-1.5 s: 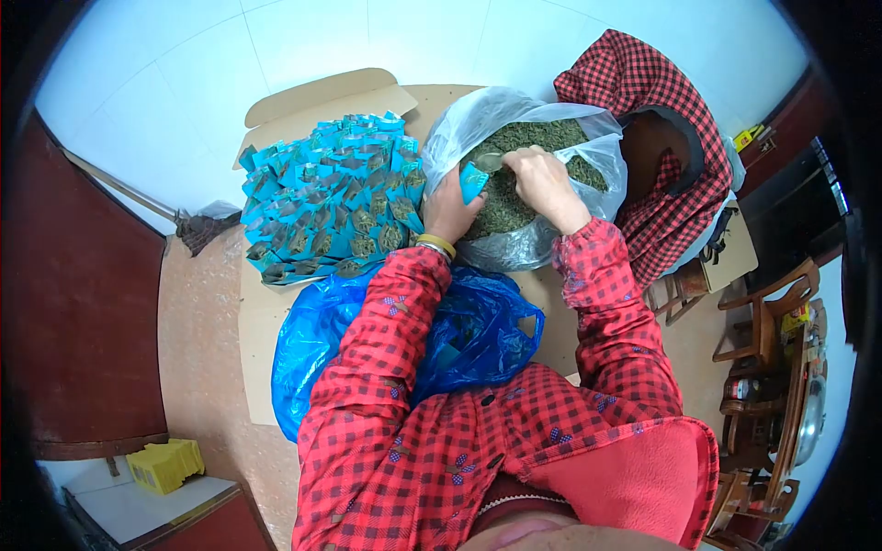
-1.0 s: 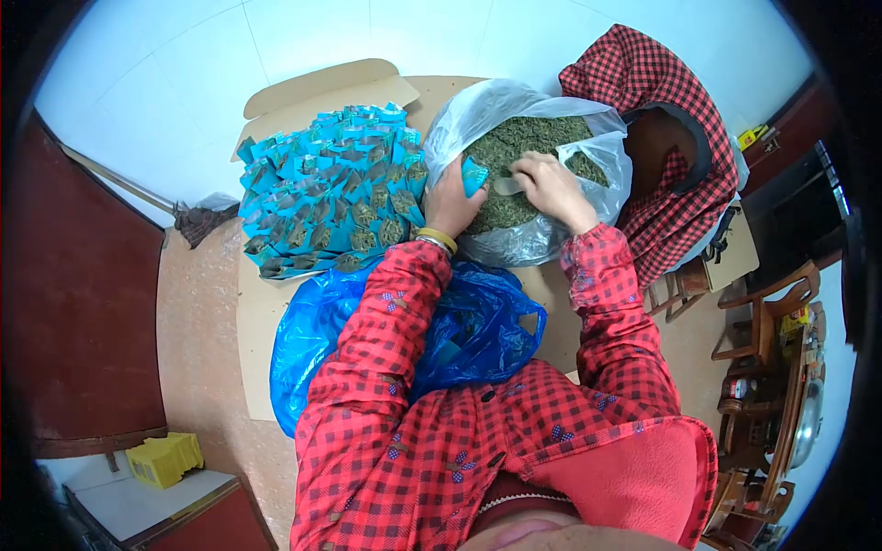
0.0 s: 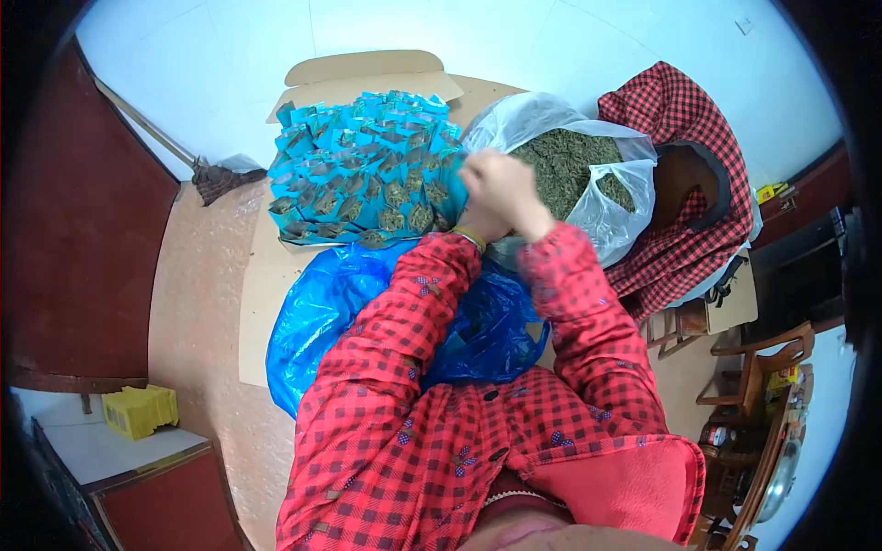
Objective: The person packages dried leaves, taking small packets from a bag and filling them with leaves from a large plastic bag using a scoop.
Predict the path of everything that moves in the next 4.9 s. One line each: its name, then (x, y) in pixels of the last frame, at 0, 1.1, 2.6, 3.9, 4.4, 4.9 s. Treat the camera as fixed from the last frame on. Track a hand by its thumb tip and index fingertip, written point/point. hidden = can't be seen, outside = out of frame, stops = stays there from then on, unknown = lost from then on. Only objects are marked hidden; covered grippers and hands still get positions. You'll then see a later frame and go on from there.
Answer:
clear plastic spoon: hidden (526, 196) hidden (550, 163) (556, 160) (549, 159)
small teal packet: hidden hidden (508, 196) (511, 176) stops
left hand: (518, 211)/(514, 195) (512, 190)/(509, 181) (504, 159)/(519, 174) (522, 191)/(500, 157) stops
right hand: (465, 174)/(471, 172) (486, 300)/(497, 290) (524, 193)/(515, 196) (561, 171)/(557, 169) (568, 181)/(566, 170) (522, 179)/(521, 176)

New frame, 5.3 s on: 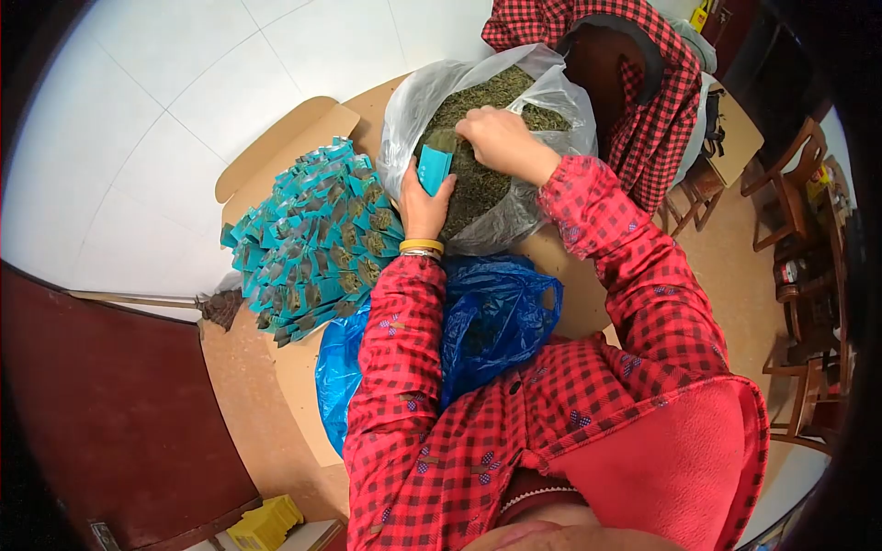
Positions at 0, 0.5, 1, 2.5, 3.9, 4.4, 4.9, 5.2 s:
clear plastic spoon: (446, 138) (471, 168) (446, 136) hidden (483, 172) stops
blue plastic bag: (452, 335) (452, 335) (452, 335) (452, 335) (407, 357) (449, 345) (462, 345) (456, 328)
small teal packet: (433, 169) (431, 170) (431, 169) (443, 169) (402, 235) stops
left hand: (452, 177)/(411, 156) (451, 179)/(410, 159) (450, 175)/(410, 157) (458, 186)/(419, 160) (425, 382)/(408, 349) (395, 396)/(369, 364) (399, 408)/(405, 345) (565, 416)/(571, 324)
right hand: (475, 138)/(467, 135) (485, 163)/(482, 153) (467, 134)/(459, 134) (457, 151)/(465, 144) (456, 379)/(437, 373) (494, 329)/(490, 323) (492, 354)/(485, 350) (495, 384)/(459, 371)

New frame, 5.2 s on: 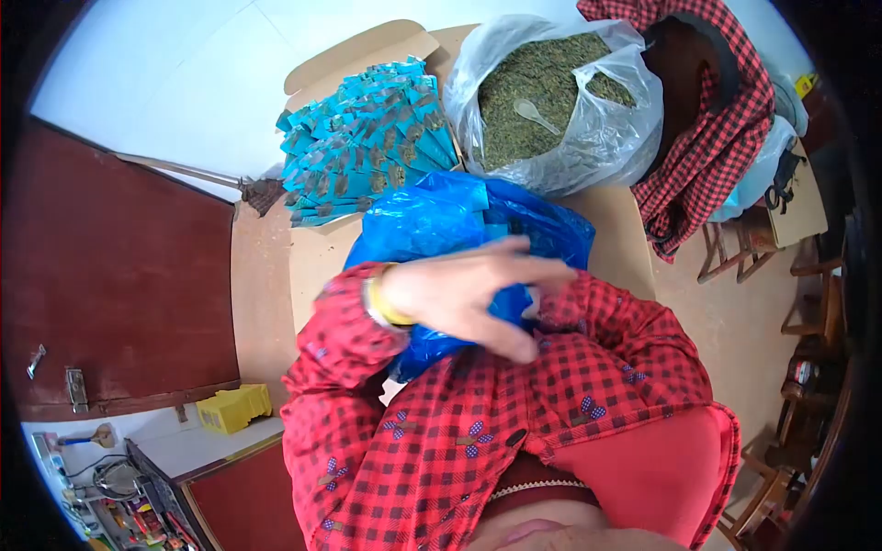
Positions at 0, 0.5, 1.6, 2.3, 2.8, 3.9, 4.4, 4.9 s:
clear plastic spoon: (532, 113) (532, 113) hidden (520, 99) (522, 114) (514, 88) (495, 87) (515, 101)
small teal packet: hidden (516, 204) (497, 111) (503, 118) (507, 123) (500, 117) stops
left hand: (527, 360)/(567, 272) (488, 276)/(479, 244) (504, 122)/(482, 101) (506, 136)/(483, 107) (508, 141)/(487, 111) (506, 134)/(480, 105) stops
right hand: (483, 321)/(454, 297) (529, 233)/(524, 235) (524, 106)/(529, 110) (547, 100)/(544, 99) (550, 113)/(548, 113) (541, 90)/(539, 92) (540, 94)/(532, 92) (528, 93)/(520, 95)

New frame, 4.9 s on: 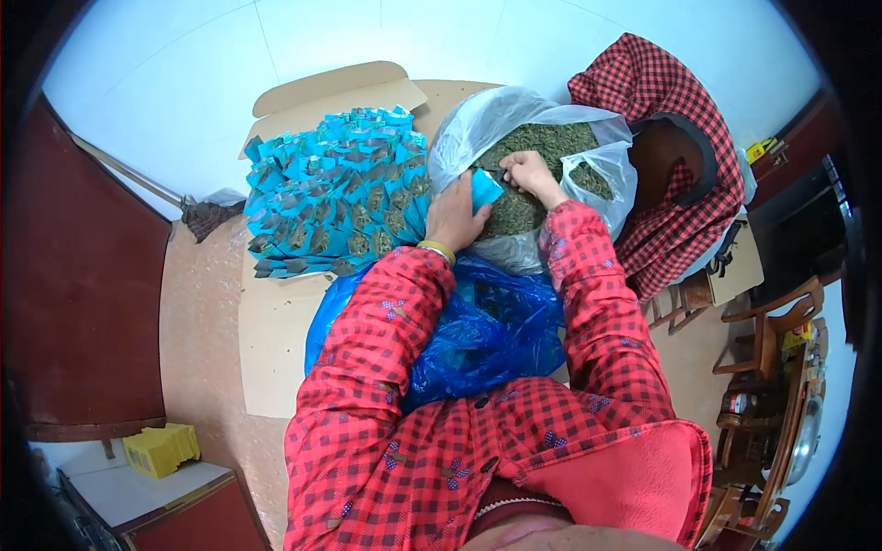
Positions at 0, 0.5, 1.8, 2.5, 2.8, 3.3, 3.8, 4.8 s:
clear plastic spoon: (504, 178) hidden (495, 185) (480, 205) (480, 205) (480, 205) (480, 205) hidden
small teal packet: (484, 190) (483, 191) (480, 194) (516, 166) (450, 175) (419, 212) stops
left hand: (487, 206)/(466, 171) (489, 206)/(465, 170) (493, 210)/(464, 166) (501, 220)/(476, 184) (499, 233)/(491, 208) (491, 210)/(490, 190) (474, 196)/(472, 191) (488, 208)/(471, 173)
right hand: (509, 166)/(500, 166) (516, 191)/(505, 186) (519, 197)/(505, 188) (533, 164)/(545, 161) (459, 173)/(475, 171) (458, 223)/(459, 217) (459, 310)/(452, 287) (519, 202)/(519, 188)

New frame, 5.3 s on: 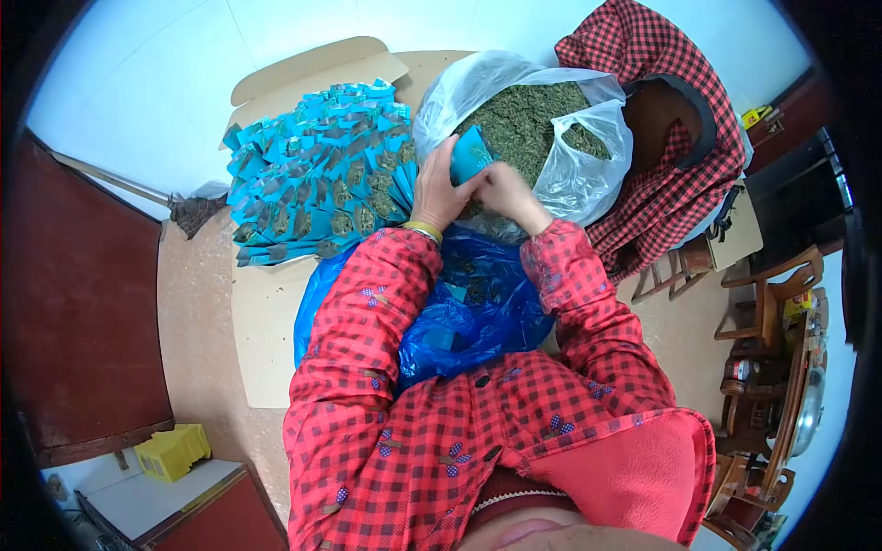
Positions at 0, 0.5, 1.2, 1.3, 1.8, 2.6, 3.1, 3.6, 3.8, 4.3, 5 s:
clear plastic spoon: hidden hidden (516, 135) (517, 141) hidden hidden (496, 142) (503, 142) (501, 137) (495, 127) (508, 143)
left hand: (485, 176)/(453, 134) (481, 171)/(447, 141) (482, 174)/(452, 143) (482, 173)/(454, 144) (484, 175)/(461, 151) (482, 173)/(454, 147) stops
right hand: (480, 178)/(476, 180) (491, 166)/(486, 165) (536, 137)/(530, 135) (534, 145)/(528, 142) (514, 163)/(504, 158) (485, 135)/(479, 137) (519, 151)/(511, 146) (523, 145)/(519, 145) (482, 168)/(481, 174) (513, 129)/(508, 131) (529, 150)/(521, 142)

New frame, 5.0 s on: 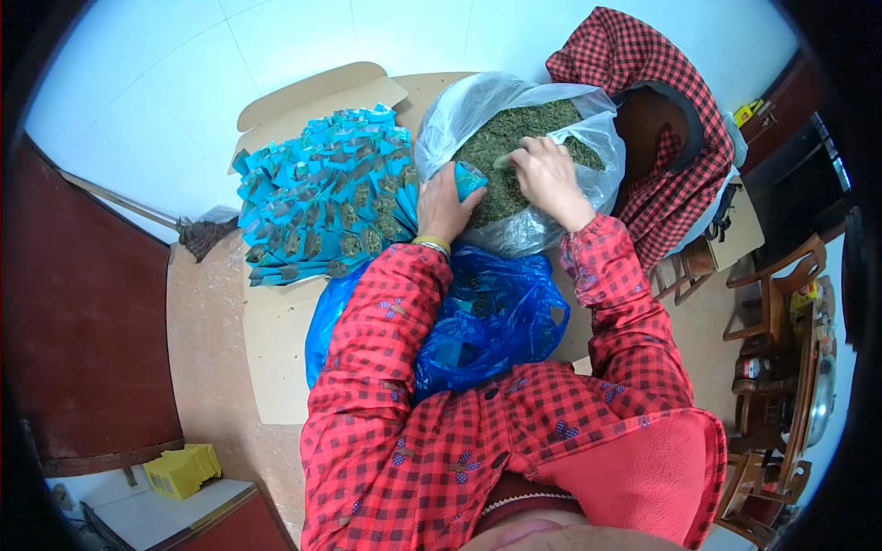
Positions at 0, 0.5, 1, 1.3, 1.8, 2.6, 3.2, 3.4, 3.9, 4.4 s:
clear plastic spoon: (504, 161) (494, 179) (494, 179) (494, 179) (494, 179) (494, 179) (487, 180) stops
small teal packet: (469, 180) (483, 150) (405, 213) (405, 210) (405, 210) (405, 210) hidden hidden hidden hidden
small teal packet: hidden hidden hidden hidden hidden (507, 257) (489, 171) (479, 173) (451, 176) (469, 172)
left hand: (481, 192)/(451, 163) (485, 203)/(460, 176) (482, 198)/(473, 180) (471, 185)/(465, 179) (469, 185)/(466, 182) (469, 185)/(466, 182) (475, 188)/(464, 185) (472, 187)/(461, 178) (464, 182)/(452, 171) (489, 191)/(458, 156)
right hand: (524, 166)/(517, 159) (501, 138)/(516, 144) (398, 198)/(411, 191) (472, 279)/(469, 274) (474, 322)/(453, 301) (528, 242)/(524, 240) (519, 188)/(509, 181) (506, 194)/(496, 185) (491, 185)/(488, 179) (494, 186)/(496, 188)

